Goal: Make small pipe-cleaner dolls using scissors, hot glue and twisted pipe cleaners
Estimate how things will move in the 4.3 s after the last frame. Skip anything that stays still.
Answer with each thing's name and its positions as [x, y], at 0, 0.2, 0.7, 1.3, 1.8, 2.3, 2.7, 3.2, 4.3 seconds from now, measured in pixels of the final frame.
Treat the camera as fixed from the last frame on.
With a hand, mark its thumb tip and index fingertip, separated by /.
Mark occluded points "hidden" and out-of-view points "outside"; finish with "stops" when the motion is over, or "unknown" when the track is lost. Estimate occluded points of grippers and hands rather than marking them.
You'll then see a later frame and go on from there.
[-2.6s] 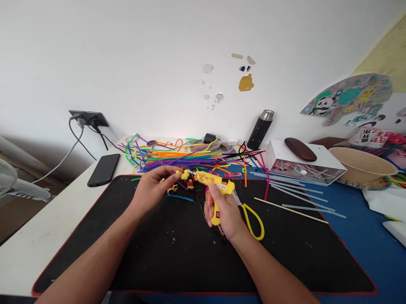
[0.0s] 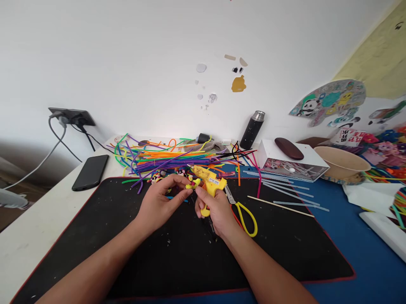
small yellow pipe-cleaner piece: [193, 184] [194, 185] [195, 188] [193, 191] [179, 175] [171, 169] [173, 170] stops
left hand: [191, 189]/[190, 186] [194, 191]/[192, 188] [194, 188]/[191, 189] [197, 197]/[193, 189] [182, 179]/[179, 179] [173, 172]/[171, 175] [177, 174]/[176, 178] stops
right hand: [195, 186]/[199, 197] [195, 186]/[202, 203] [194, 188]/[201, 206] [194, 189]/[196, 199] [204, 183]/[197, 194] [203, 191]/[196, 209] [202, 191]/[199, 211] [201, 191]/[200, 214] [201, 191]/[204, 217]

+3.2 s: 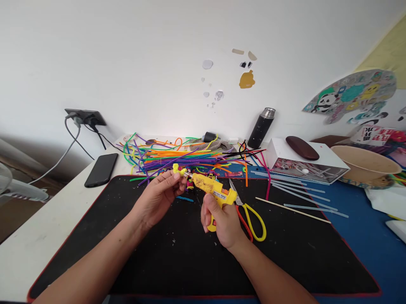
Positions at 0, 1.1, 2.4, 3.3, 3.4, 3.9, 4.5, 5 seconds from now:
yellow hot glue gun: [214, 191] [216, 190] [215, 190] [196, 200] [184, 209] [146, 224] [144, 240] [144, 240]
small yellow pipe-cleaner piece: [179, 170] [180, 169] [179, 170] [114, 141] [111, 142] [157, 173] [185, 178] [203, 184]
left hand: [182, 174]/[182, 178] [182, 173]/[181, 179] [180, 173]/[180, 178] [128, 145]/[125, 151] [124, 146]/[122, 153] [156, 180]/[153, 181] [188, 184]/[182, 191] [210, 192]/[202, 197]
right hand: [206, 192]/[205, 215] [206, 191]/[210, 218] [204, 193]/[210, 222] [184, 208]/[188, 218] [174, 219]/[182, 224] [138, 238]/[159, 220] [188, 193]/[189, 195] [208, 191]/[206, 191]

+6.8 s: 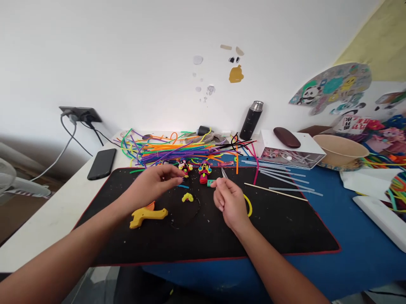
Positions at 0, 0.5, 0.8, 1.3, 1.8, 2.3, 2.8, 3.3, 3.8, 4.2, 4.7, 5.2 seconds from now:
small yellow pipe-cleaner piece: [188, 198] [189, 197] [188, 198] [187, 195] [183, 204] [176, 206] [188, 191] [190, 191] [188, 195] [187, 195] [188, 191] [194, 173]
multicolored pipe-cleaner doll with pink pompom: [185, 168] [185, 168] [185, 168] [185, 168] [185, 168] [185, 168] [185, 168] [185, 168] [187, 169] [187, 170] [186, 169] [184, 154]
left hand: [184, 181]/[183, 181] [187, 192]/[188, 193] [185, 195]/[186, 196] [191, 193]/[188, 191] [185, 198]/[189, 193] [183, 201]/[188, 200] [170, 159]/[169, 162] [182, 158]/[173, 167] [189, 161]/[183, 164] [191, 164]/[185, 166] [189, 163]/[186, 161] [187, 151]/[184, 152]
right hand: [216, 178]/[210, 188] [214, 183]/[209, 193] [211, 184]/[207, 195] [203, 187]/[201, 196] [187, 199]/[188, 201] [176, 207]/[179, 207] [190, 190]/[193, 195] [192, 188]/[195, 194] [190, 191]/[192, 198] [190, 190]/[192, 197] [190, 187]/[193, 195] [195, 170]/[196, 179]

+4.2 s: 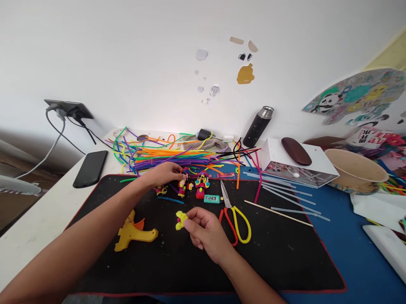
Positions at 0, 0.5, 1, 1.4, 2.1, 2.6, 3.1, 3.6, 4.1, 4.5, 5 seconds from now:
small yellow pipe-cleaner piece: [181, 220] [183, 214] [190, 193] [187, 182] [188, 183] [188, 183] [185, 184] [183, 185] [180, 193] stops
multicolored pipe-cleaner doll with pink pompom: [184, 185] [181, 186] [180, 172] [173, 173] [174, 177] [175, 176] [174, 176] [171, 175] [171, 178] [173, 180] [173, 180]
left hand: [189, 179]/[182, 178] [186, 178]/[183, 173] [183, 169]/[181, 166] [178, 170]/[176, 169] [180, 176]/[177, 173] [184, 196]/[180, 173] [185, 188]/[181, 171] [184, 187]/[179, 173] [182, 192]/[179, 178] [183, 196]/[184, 179] [183, 195]/[185, 178]
right hand: [184, 220]/[187, 223] [184, 214]/[188, 219] [192, 193]/[193, 199] [189, 185]/[192, 193] [191, 183]/[191, 191] [190, 185]/[190, 192] [184, 189]/[186, 194] [183, 190]/[183, 195] [190, 186]/[190, 183] [187, 187]/[186, 187] [184, 191]/[186, 187]

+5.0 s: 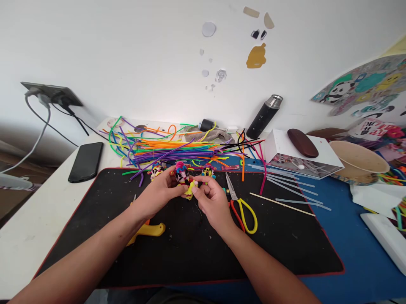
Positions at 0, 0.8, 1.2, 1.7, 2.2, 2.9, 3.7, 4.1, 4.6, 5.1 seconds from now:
left hand: [192, 190]/[191, 172] [195, 191]/[192, 172] [192, 196]/[191, 168] [192, 191]/[188, 168] [193, 189]/[186, 163] [193, 192]/[189, 171] [192, 190]/[188, 172] [192, 190]/[186, 173] stops
right hand: [193, 186]/[192, 181] [194, 185]/[194, 181] [195, 184]/[196, 181] [200, 182]/[199, 182] [194, 185]/[194, 186] [193, 186]/[196, 188] stops

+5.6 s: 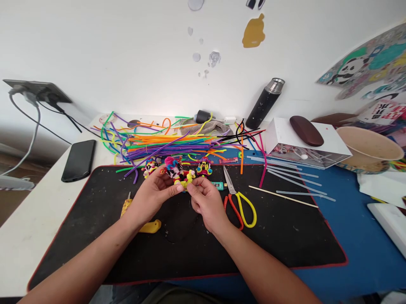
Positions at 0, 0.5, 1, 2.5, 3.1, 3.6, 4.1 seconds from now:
left hand: [188, 188]/[180, 172] [185, 181]/[180, 175] [187, 179]/[181, 173] [188, 184]/[178, 175] [187, 194]/[180, 180] [189, 192]/[178, 182] [191, 193]/[178, 183]

